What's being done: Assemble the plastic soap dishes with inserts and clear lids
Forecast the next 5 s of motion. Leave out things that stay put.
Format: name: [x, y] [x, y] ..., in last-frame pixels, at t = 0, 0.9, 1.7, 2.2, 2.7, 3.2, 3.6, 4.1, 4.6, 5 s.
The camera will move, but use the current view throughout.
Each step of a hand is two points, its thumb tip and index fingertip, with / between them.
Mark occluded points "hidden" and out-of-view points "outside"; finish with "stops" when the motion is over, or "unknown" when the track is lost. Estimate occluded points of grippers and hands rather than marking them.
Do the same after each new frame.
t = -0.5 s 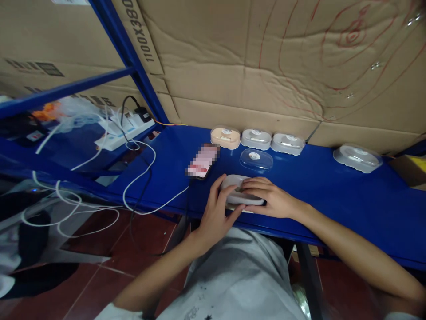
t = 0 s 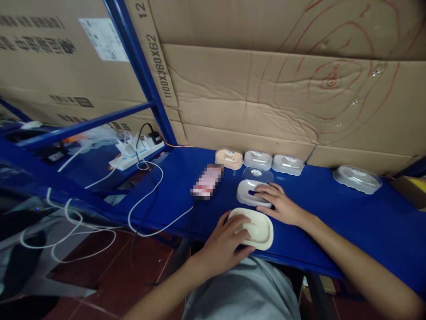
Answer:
clear soap dish lid: [258, 175] [258, 175] [258, 175] [258, 175] [258, 175] [258, 175] [259, 184] [252, 200] [243, 209] [242, 208]
grey slotted soap dish tray: [254, 193] hidden [252, 191] [256, 190] [241, 211] [240, 212] stops
cream soap dish base: [251, 228] [250, 205] [232, 213] [236, 212] [239, 217] stops
left hand: [254, 249]/[251, 241] [226, 213]/[218, 195] [220, 207]/[224, 201] [223, 207]/[230, 201] [221, 203]/[235, 200] [221, 203]/[233, 200] [222, 201]/[233, 198] [225, 203]/[237, 198] [223, 201]/[240, 200] [223, 202]/[241, 197]
right hand: [258, 208]/[252, 196] [258, 228]/[253, 210] [253, 209]/[249, 194] [265, 196]/[256, 190] [247, 228]/[237, 214] [248, 232]/[236, 211] [259, 197]/[258, 181] [251, 217]/[249, 188] [246, 235]/[240, 197] [247, 236]/[242, 200]

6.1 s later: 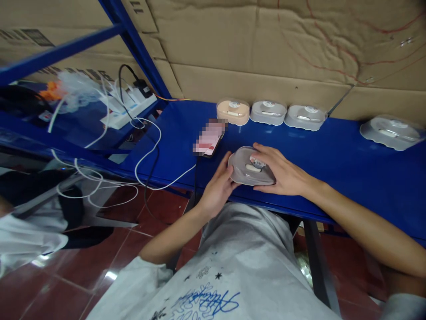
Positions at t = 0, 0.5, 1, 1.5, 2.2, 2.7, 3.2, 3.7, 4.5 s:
clear soap dish lid: [254, 164] [266, 149] [277, 149] [340, 131] [346, 121] stops
grey slotted soap dish tray: [252, 168] [266, 152] [277, 152] [339, 135] [345, 125] stops
cream soap dish base: [252, 169] [267, 153] [279, 153] [339, 136] [345, 125] stops
clear soap dish lid: [306, 115] [306, 115] [306, 115] [306, 115] [303, 117] [268, 154] [279, 141] [292, 132] [292, 132]
grey slotted soap dish tray: [306, 119] [306, 119] [306, 119] [306, 119] [302, 121] [266, 158] [261, 166] [255, 169] [261, 166]
cream soap dish base: [304, 119] [304, 119] [304, 119] [304, 119] [302, 121] [266, 159] [261, 166] [255, 172] [255, 175]
left hand: [232, 164]/[233, 149] [213, 151]/[209, 140] [261, 198]/[263, 178] [258, 195]/[261, 180] [258, 195]/[260, 181] [258, 194]/[262, 176] [258, 194]/[264, 177] [251, 187]/[253, 168] [253, 191]/[259, 174]
right hand: [255, 189]/[251, 153] [264, 171]/[262, 140] [276, 168]/[273, 141] [345, 145]/[341, 127] [306, 130]/[307, 117] [268, 171]/[269, 155] [278, 148]/[276, 139] [261, 186]/[253, 173] [262, 175]/[251, 162]

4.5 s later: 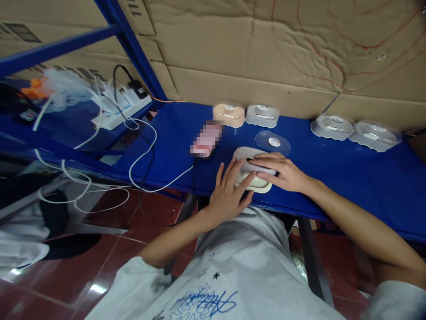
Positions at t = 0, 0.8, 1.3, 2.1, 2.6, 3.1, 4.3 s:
clear soap dish lid: [272, 143] [272, 143] [272, 143] [272, 143] [272, 143] [272, 145] [244, 165]
grey slotted soap dish tray: [258, 166] [266, 147] [267, 145] [241, 165] [241, 165] [244, 167] [243, 169]
cream soap dish base: [252, 175] [248, 173] [243, 169] [240, 166] [242, 166] stops
left hand: [250, 191]/[255, 174] [247, 190]/[250, 186] [230, 169]/[235, 164] [222, 162]/[233, 158] [220, 162]/[232, 157] [222, 160]/[234, 158] [222, 160]/[237, 160]
right hand: [258, 175]/[247, 163] [256, 192]/[245, 175] [260, 174]/[246, 161] [249, 185]/[238, 171] [258, 173]/[246, 154] [269, 164]/[268, 137] [253, 190]/[244, 161]

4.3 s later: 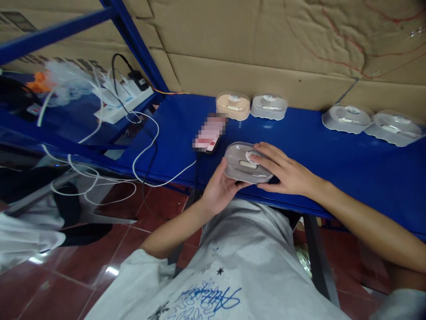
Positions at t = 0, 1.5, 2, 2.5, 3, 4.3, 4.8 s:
clear soap dish lid: [250, 161] [260, 179] [277, 145] [310, 111] [307, 109] [309, 113] [309, 113]
grey slotted soap dish tray: [248, 164] [257, 171] [276, 147] [308, 115] [305, 113] [307, 117] [307, 117]
cream soap dish base: [248, 164] [257, 171] [276, 148] [306, 115] hidden [306, 117] [306, 117]
grey slotted soap dish tray: [268, 108] [268, 108] [268, 108] [268, 108] [268, 108] [254, 162] [253, 164]
cream soap dish base: [268, 108] [268, 108] [268, 108] [268, 108] [268, 108] [254, 163] [253, 164]
left hand: [226, 155]/[242, 154] [252, 202]/[243, 168] [261, 202]/[269, 175] [259, 200]/[269, 190] [259, 200]/[268, 191] [255, 192]/[264, 182] [255, 193]/[264, 184]
right hand: [258, 187]/[250, 156] [271, 186]/[261, 152] [287, 137]/[284, 137] [316, 117]/[323, 109] [291, 117]/[293, 96] [271, 162]/[262, 146] unknown

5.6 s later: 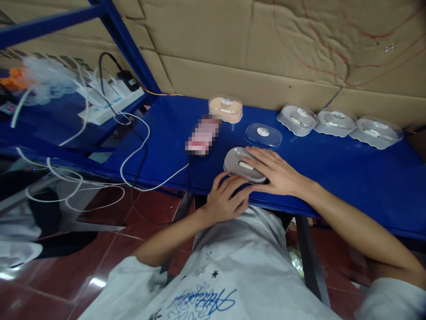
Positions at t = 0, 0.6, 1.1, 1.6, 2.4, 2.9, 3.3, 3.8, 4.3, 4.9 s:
grey slotted soap dish tray: [245, 165] [245, 160] [244, 160] [255, 148] [257, 144] [257, 144] [256, 143] [236, 163] [236, 163] [236, 167]
cream soap dish base: [246, 166] [245, 163] [243, 165] [244, 176] [243, 170] [234, 168] [234, 167] [234, 171] [235, 171] [237, 167]
left hand: [244, 195]/[255, 188] [245, 191]/[253, 181] [245, 191]/[253, 181] [250, 196]/[256, 188] [245, 190]/[236, 159] [228, 167]/[230, 159] [216, 159]/[228, 155] [214, 156]/[230, 154] [214, 155]/[230, 154] [222, 160]/[231, 155]
right hand: [249, 187]/[240, 159] [250, 181]/[240, 159] [249, 182]/[240, 163] [257, 163]/[252, 150] [246, 190]/[246, 184] [255, 178]/[246, 166] [258, 157]/[255, 149] [244, 187]/[235, 171] [246, 187]/[235, 170] [252, 183]/[238, 162]

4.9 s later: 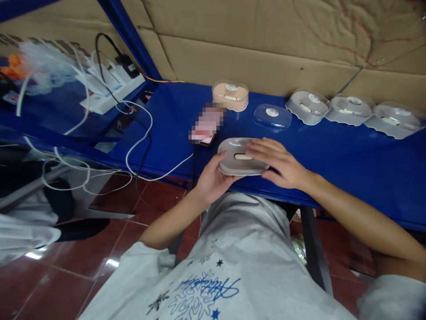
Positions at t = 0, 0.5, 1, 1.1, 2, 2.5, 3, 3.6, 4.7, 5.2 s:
clear soap dish lid: [309, 105] [309, 105] [309, 105] [309, 105] [309, 105] [309, 105] [311, 101] [302, 119] [292, 131] [297, 130]
grey slotted soap dish tray: [308, 108] [308, 108] [308, 108] [308, 108] [308, 108] [308, 108] [309, 106] [300, 123] [262, 164] [259, 165]
cream soap dish base: [306, 108] [306, 108] [306, 108] [306, 108] [306, 108] [306, 108] [308, 106] [301, 124] [261, 165] [257, 166]
clear soap dish lid: [272, 116] [266, 136] [257, 148] [248, 155] [246, 156] [269, 124] [273, 105] stops
grey slotted soap dish tray: [242, 156] [243, 154] [245, 159] [246, 161] [244, 160] [265, 131] [250, 119] stops
cream soap dish base: [242, 157] [242, 155] [246, 159] [247, 161] [245, 160] [266, 132] [250, 120] stops
left hand: [227, 150]/[236, 144] [228, 151]/[234, 142] [221, 144]/[242, 147] [222, 144]/[243, 148] [221, 144]/[240, 146] [235, 157]/[233, 145] [239, 160]/[242, 151] [247, 170]/[251, 165] [258, 183]/[247, 150] [257, 183]/[244, 150]
right hand: [259, 173]/[245, 151] [262, 154]/[263, 127] [261, 172]/[255, 139] [256, 182]/[248, 148] [253, 186]/[247, 152] [267, 152]/[265, 125] [291, 129]/[297, 106] [296, 132]/[298, 114] [287, 144]/[282, 126] [256, 189]/[252, 174]

